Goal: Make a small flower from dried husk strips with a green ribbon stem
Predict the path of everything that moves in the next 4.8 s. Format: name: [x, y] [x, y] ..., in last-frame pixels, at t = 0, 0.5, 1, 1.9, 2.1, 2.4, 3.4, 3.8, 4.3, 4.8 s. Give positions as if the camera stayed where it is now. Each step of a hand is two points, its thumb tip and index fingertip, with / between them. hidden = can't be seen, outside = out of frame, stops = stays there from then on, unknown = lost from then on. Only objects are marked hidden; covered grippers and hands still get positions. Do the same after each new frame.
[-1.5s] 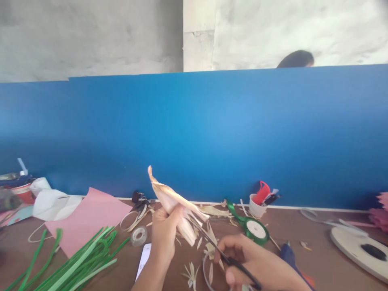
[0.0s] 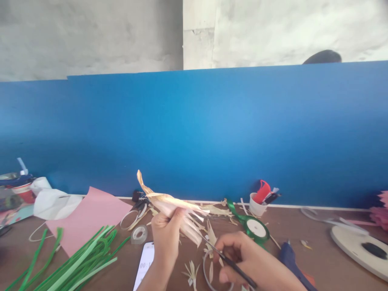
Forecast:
large dried corn husk: [171, 209] [167, 211] [167, 213] [166, 216] [168, 213] [176, 204] [179, 266] [175, 277] [171, 271] outside
black scissors: [227, 260] [225, 258] [225, 260] [223, 259] [227, 261] [238, 256] [253, 250] [246, 247] stops
left hand: [185, 206]/[184, 216] [180, 208]/[181, 206] [183, 209]/[181, 204] [184, 212]/[183, 207] [183, 211]/[184, 212] [182, 198]/[177, 214] [184, 260]/[183, 257] [174, 284]/[176, 260] [174, 270]/[169, 243] [178, 258]/[174, 246]
right hand: [219, 283]/[217, 267] [216, 281]/[215, 267] [218, 282]/[215, 266] [217, 278]/[215, 265] [216, 277]/[215, 265] [229, 263]/[225, 244] [216, 240]/[217, 233] [209, 243]/[209, 236] [207, 288]/outside [216, 269]/[219, 266]

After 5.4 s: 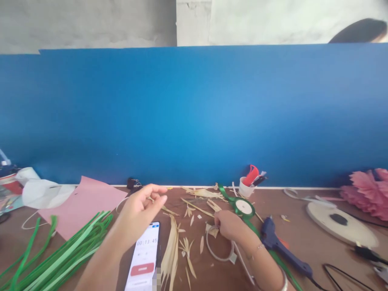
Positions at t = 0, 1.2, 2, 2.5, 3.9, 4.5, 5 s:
small husk petal: hidden [209, 222] [190, 188] [194, 183] [204, 195] [204, 194] [217, 189]
thin wire stem: hidden hidden [178, 172] [179, 172] [165, 179] [165, 181] [147, 175]
left hand: [167, 195]/[166, 193] [171, 190]/[170, 184] [189, 176]/[185, 183] [191, 170]/[188, 180] [200, 192]/[197, 199] [189, 192]/[191, 198] [183, 170]/[183, 166]
right hand: [213, 226]/[213, 221] [211, 224]/[212, 225] [197, 195]/[194, 195] [203, 187]/[201, 192] [208, 194]/[209, 200] [211, 194]/[210, 200] [218, 189]/[217, 195]

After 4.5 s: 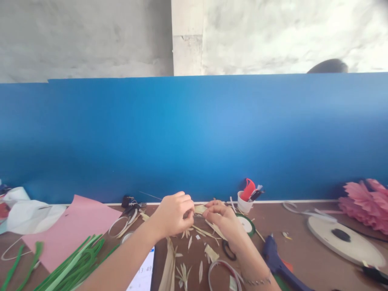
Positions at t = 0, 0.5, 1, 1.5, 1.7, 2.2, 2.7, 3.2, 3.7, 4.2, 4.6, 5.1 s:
small husk petal: [201, 213] [213, 206] [207, 211] [209, 213] [209, 219] [203, 229] [197, 227] [192, 222] stops
thin wire stem: [161, 199] [143, 193] [198, 210] [205, 219] [206, 226] [201, 236] [195, 235] [189, 232] [191, 232] stops
left hand: [185, 211]/[188, 217] [179, 187]/[180, 183] [201, 208]/[202, 223] [206, 215]/[197, 233] [209, 221]/[208, 234] [205, 233]/[210, 239] [197, 231]/[193, 240] [191, 225]/[189, 242] [192, 227]/[192, 237] [194, 228]/[194, 238] [196, 232]/[193, 239] [195, 229]/[193, 240]
right hand: [207, 212]/[207, 219] [214, 207]/[213, 213] [212, 213]/[211, 220] [212, 210]/[211, 218] [212, 210]/[213, 220] [203, 219]/[206, 226] [198, 216]/[203, 229] [190, 226]/[193, 231] [191, 224]/[194, 230] [193, 223]/[197, 234] stops

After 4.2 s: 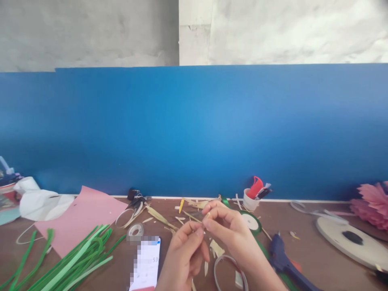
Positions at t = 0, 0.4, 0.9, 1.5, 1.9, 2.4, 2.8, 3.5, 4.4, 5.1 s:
small husk petal: [206, 219] [206, 219] [205, 218] [204, 219] [205, 217] [205, 216] [207, 214] [202, 210] stops
thin wire stem: [202, 230] [203, 231] [203, 229] [202, 230] [202, 230] [202, 227] [204, 223] [200, 220] stops
blue hot glue gun: [288, 265] [288, 265] [288, 265] [288, 265] [288, 265] [288, 265] [290, 261] [250, 252] [247, 254] [252, 252]
left hand: [204, 224]/[204, 234] [206, 228]/[203, 235] [206, 225]/[202, 236] [204, 224]/[203, 238] [204, 227]/[203, 245] [203, 225]/[205, 235] [205, 223]/[206, 231] [200, 219]/[202, 223] [201, 218]/[202, 220] [200, 219]/[202, 230]
right hand: [203, 219]/[207, 230] [203, 221]/[208, 231] [202, 218]/[207, 230] [206, 208]/[200, 216] [203, 222]/[206, 231] [268, 239]/[260, 238] [297, 267]/[287, 253] [237, 251]/[241, 259] [238, 253]/[237, 255] [235, 251]/[240, 256]

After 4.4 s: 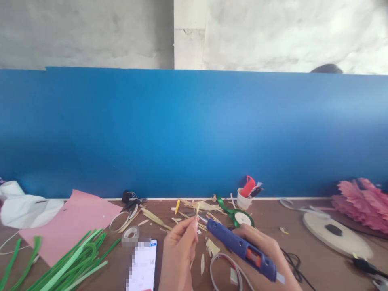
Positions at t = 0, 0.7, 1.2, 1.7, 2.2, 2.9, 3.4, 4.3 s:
small husk petal: [198, 209] [199, 211] [211, 224] [215, 223] [215, 225] [215, 226] [213, 225] [192, 202]
thin wire stem: [196, 219] [196, 220] [207, 231] [212, 233] [211, 234] [212, 234] [210, 233] [188, 213]
blue hot glue gun: [241, 247] [245, 244] [238, 214] [246, 209] [250, 210] [252, 210] [251, 212] [241, 231]
left hand: [198, 217]/[198, 219] [196, 218]/[199, 229] [209, 227]/[211, 236] [209, 227]/[212, 220] [213, 232]/[214, 237] [213, 234]/[215, 242] [210, 230]/[211, 243] [188, 213]/[191, 221]
right hand: [233, 249]/[232, 251] [230, 247]/[234, 252] [215, 221]/[216, 220] [218, 218]/[221, 218] [215, 219]/[220, 217] [216, 221]/[219, 218] [215, 221]/[220, 221] [224, 229]/[229, 238]

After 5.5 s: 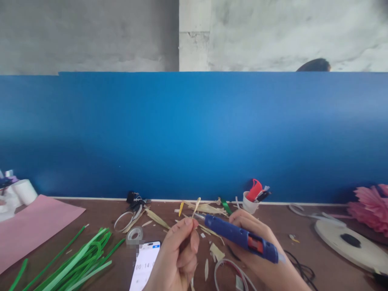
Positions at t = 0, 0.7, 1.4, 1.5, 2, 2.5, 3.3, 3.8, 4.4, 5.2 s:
small husk petal: [197, 205] [198, 205] [198, 204] [198, 204] [197, 204] [196, 204] [191, 202] stops
thin wire stem: [193, 217] [193, 217] [193, 216] [193, 216] [193, 217] [193, 217] [188, 212] stops
blue hot glue gun: [241, 238] [241, 238] [242, 238] [242, 238] [242, 239] [242, 238] [241, 213] [240, 215] [241, 218] [243, 218]
left hand: [194, 216]/[196, 226] [193, 215]/[197, 225] [193, 217]/[196, 227] [193, 217]/[196, 227] [193, 215]/[196, 225] [194, 216]/[196, 225] [188, 214]/[191, 220] [185, 212]/[190, 216] [184, 212]/[191, 217] [185, 214]/[192, 219]
right hand: [228, 236]/[236, 248] [233, 239]/[241, 247] [235, 238]/[245, 246] [234, 237]/[244, 245] [232, 237]/[244, 246] [232, 237]/[243, 246] [260, 210]/[229, 215] [264, 207]/[233, 226] [264, 214]/[235, 233] [239, 241]/[227, 230]

